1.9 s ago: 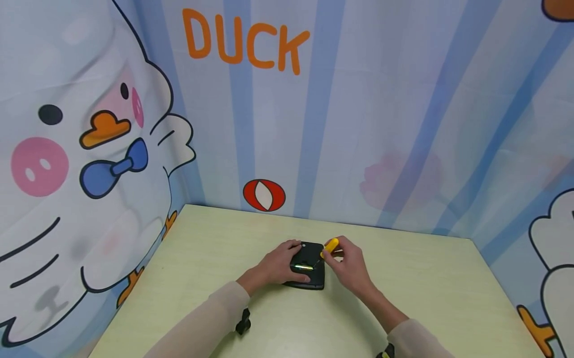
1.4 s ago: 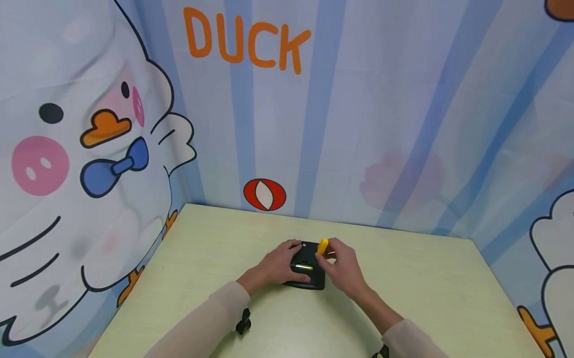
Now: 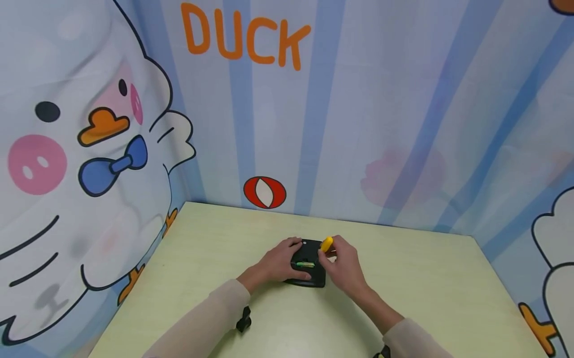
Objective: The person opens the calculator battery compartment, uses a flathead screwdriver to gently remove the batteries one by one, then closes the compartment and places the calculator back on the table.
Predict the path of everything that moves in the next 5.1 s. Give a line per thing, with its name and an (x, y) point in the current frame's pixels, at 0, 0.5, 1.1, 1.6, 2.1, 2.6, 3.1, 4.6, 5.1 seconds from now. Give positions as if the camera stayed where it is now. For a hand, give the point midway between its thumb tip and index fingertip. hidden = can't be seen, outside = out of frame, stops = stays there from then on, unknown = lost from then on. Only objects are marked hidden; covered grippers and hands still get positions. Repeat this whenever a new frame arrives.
yellow-handled screwdriver: (324, 249) (329, 249) (339, 252) (338, 252) (338, 252) (340, 251) (340, 251) (346, 252) (352, 253)
right hand: (317, 244) (322, 244) (334, 244) (333, 243) (333, 243) (336, 242) (336, 244) (341, 247) (345, 248)

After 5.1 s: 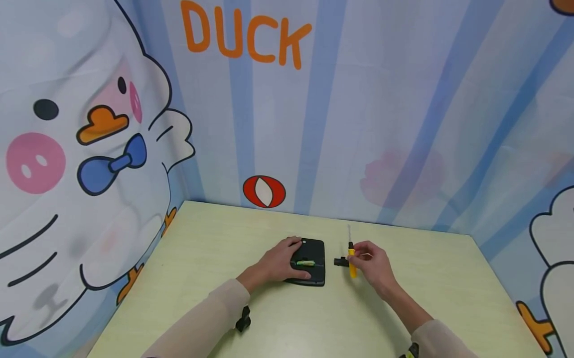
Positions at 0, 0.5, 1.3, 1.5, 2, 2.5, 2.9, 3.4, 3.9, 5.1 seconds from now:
yellow-handled screwdriver: (352, 252) (357, 255) (363, 259) (363, 260) (362, 264) (361, 266) (361, 267) (361, 266) (365, 268) hidden
right hand: (344, 247) (351, 249) (356, 253) (356, 253) (356, 257) (355, 258) (355, 259) (357, 259) (356, 256) (326, 251)

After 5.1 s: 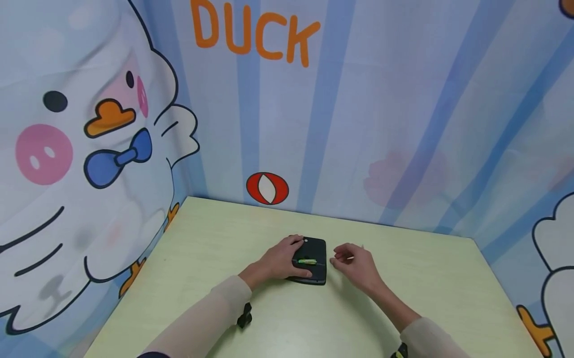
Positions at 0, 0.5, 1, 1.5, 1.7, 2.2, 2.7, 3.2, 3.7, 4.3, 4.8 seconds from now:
green battery: (307, 261) (307, 261) (307, 261) (307, 261) (307, 262) (307, 261) (308, 262) (309, 261) (314, 261) (325, 254) (333, 253)
right hand: (328, 250) (321, 251) (312, 255) (310, 257) (311, 258) (311, 258) (311, 258) (311, 256) (314, 254) (322, 246) (330, 243)

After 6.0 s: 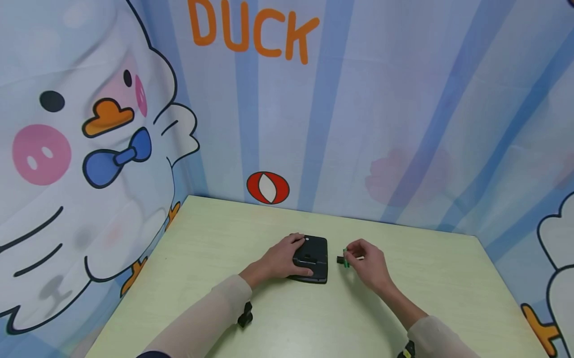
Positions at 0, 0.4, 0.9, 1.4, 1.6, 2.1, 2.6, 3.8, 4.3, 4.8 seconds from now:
green battery: (345, 259) (346, 263) (345, 270) (344, 275) stops
right hand: (340, 246) (342, 250) (339, 256) stops

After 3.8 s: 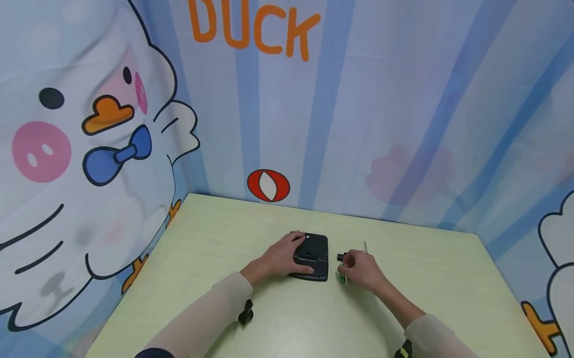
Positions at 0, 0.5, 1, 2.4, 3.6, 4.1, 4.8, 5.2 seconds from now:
right hand: (337, 260) (337, 259) (339, 258) (341, 249) stops

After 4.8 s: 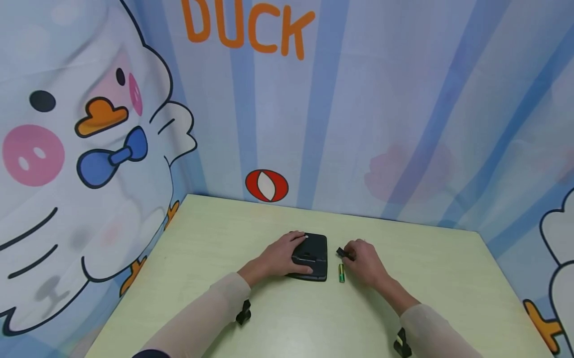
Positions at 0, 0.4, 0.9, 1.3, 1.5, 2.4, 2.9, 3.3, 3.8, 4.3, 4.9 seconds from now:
black battery cover: (344, 254) (343, 253) (338, 252) (334, 253) (330, 254) (315, 254) (309, 255) (305, 256) stops
right hand: (339, 249) (337, 249) (333, 249) (329, 249) (324, 249) (312, 250) (307, 251) (304, 252) stops

